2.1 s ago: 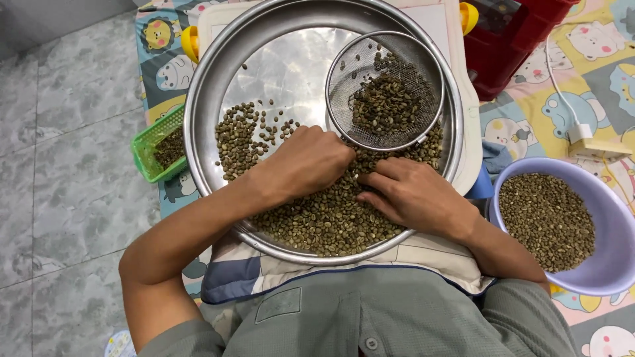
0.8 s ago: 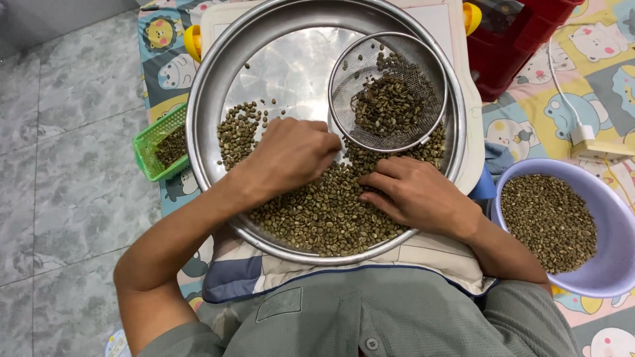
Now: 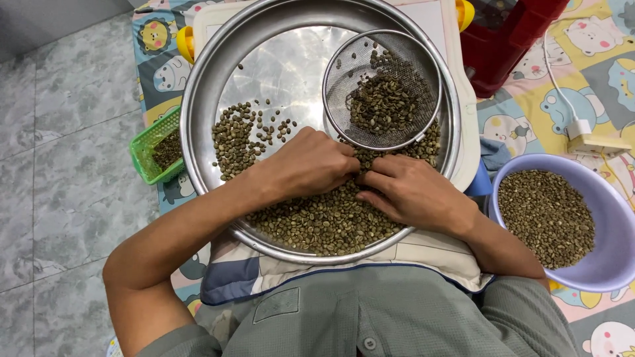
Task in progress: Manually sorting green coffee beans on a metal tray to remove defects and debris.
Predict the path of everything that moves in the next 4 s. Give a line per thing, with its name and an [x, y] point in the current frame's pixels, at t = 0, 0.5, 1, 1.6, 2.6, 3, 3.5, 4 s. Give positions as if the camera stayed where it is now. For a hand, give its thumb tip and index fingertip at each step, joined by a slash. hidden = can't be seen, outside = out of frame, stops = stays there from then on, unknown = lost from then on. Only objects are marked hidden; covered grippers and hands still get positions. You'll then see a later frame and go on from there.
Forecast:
left hand: [344, 165]/[349, 167] [362, 131]/[361, 132] [316, 181]/[317, 183] [341, 120]/[342, 113] [339, 127]/[337, 128] [313, 157]/[316, 162] [310, 163]/[314, 168] [315, 168]/[311, 167]

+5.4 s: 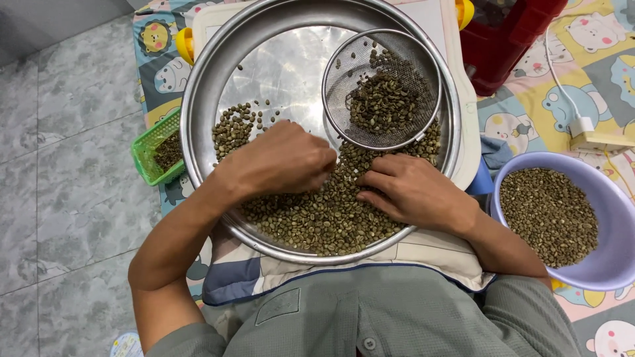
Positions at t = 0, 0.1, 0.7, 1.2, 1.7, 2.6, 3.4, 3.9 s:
left hand: [319, 166]/[314, 167] [320, 156]/[314, 158] [314, 179]/[311, 180] [338, 153]/[332, 157] [337, 156]/[332, 166] [329, 165]/[330, 170] [359, 103]/[359, 95] [321, 181]/[322, 179]

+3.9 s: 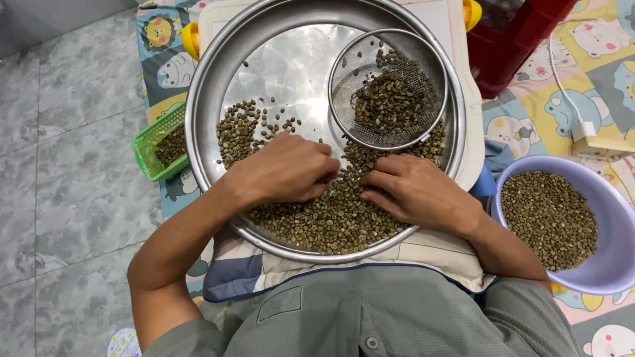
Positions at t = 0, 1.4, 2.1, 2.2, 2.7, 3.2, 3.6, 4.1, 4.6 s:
pile of green coffee beans: [321, 208] [327, 202] [324, 200] [324, 200] [327, 202] [328, 204] [326, 200] [326, 190] [326, 188]
left hand: [323, 179]/[324, 177] [305, 182]/[310, 181] [339, 103]/[340, 100] [333, 112]/[336, 113] [309, 168]/[313, 173] [320, 167]/[322, 176] [344, 114]/[343, 114] [290, 229]/[308, 227] [274, 158]/[285, 154]

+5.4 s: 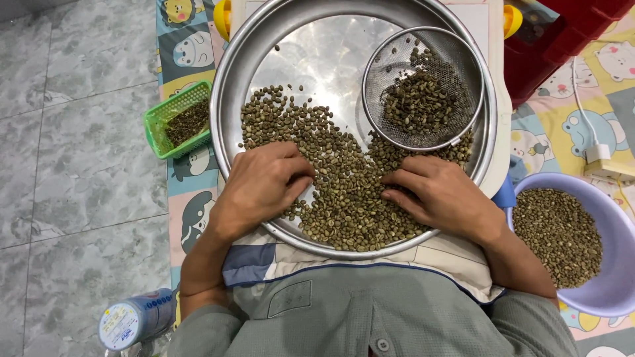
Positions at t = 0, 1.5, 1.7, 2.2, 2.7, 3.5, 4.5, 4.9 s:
pile of green coffee beans: [342, 178] [341, 174] [342, 174] [345, 176] [334, 168] [327, 150] [347, 172] [327, 147]
left hand: [305, 178]/[308, 174] [311, 212]/[334, 209] [309, 220]/[328, 220] [292, 160]/[315, 152] [305, 176]/[313, 172] [306, 177]/[310, 167] [295, 158]/[303, 152] [299, 161]/[301, 155]
right hand: [388, 191]/[390, 184] [386, 189]/[389, 181] [388, 190]/[389, 181] [390, 189]/[392, 179] [356, 185]/[340, 178] [332, 185]/[329, 186] [434, 79]/[437, 76] [316, 188]/[319, 189]

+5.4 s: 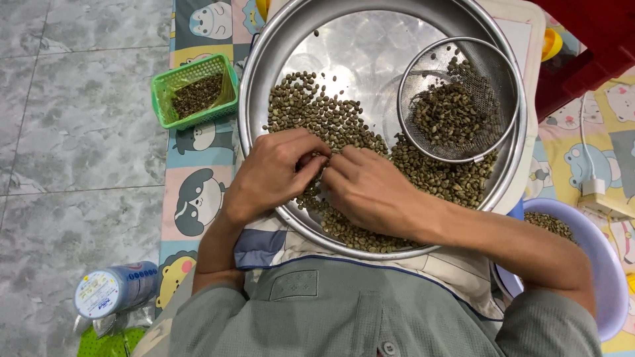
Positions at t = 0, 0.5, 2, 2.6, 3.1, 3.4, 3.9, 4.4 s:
pile of green coffee beans: [342, 147] [363, 176] [363, 176] [349, 147] [364, 177] [355, 178] [339, 163] [365, 176]
left hand: [320, 159]/[326, 155] [327, 176]/[334, 171] [320, 165]/[327, 162] [317, 153]/[323, 149] [319, 152]/[325, 152] [323, 167]/[329, 159] [316, 156]/[321, 151] [317, 153]/[326, 157]
right hand: [336, 187]/[337, 181] [461, 93]/[465, 84] [455, 89]/[453, 88] [325, 177]/[325, 180] [459, 105]/[454, 100] [375, 152]/[368, 150] [342, 177]/[344, 175] [441, 107]/[440, 94]

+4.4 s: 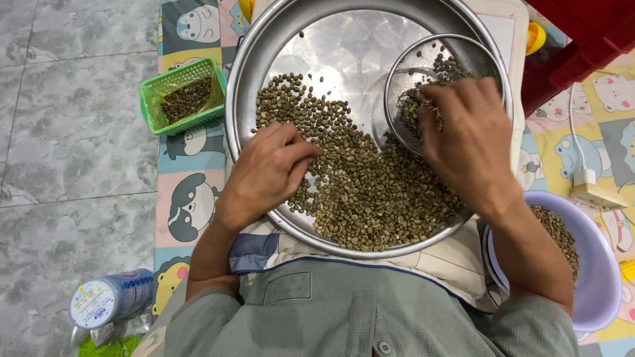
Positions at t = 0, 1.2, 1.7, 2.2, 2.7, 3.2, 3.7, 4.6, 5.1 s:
pile of green coffee beans: [355, 177] [344, 178] [345, 178] [352, 180] [344, 179] [345, 160] [351, 195] [347, 169] [352, 191]
left hand: [307, 155]/[316, 159] [306, 162]/[314, 171] [308, 162]/[318, 169] [313, 159]/[345, 162] [300, 151]/[328, 148] [302, 153]/[322, 151] [300, 141]/[317, 136] [291, 139]/[316, 135] [295, 137]/[318, 132]
right hand: [428, 106]/[427, 94] [370, 185]/[368, 182] [374, 177]/[369, 172] [392, 175]/[384, 167] [369, 191]/[364, 171] [344, 231]/[321, 198] [323, 158]/[309, 161] [342, 231]/[325, 237] [334, 167]/[307, 137]

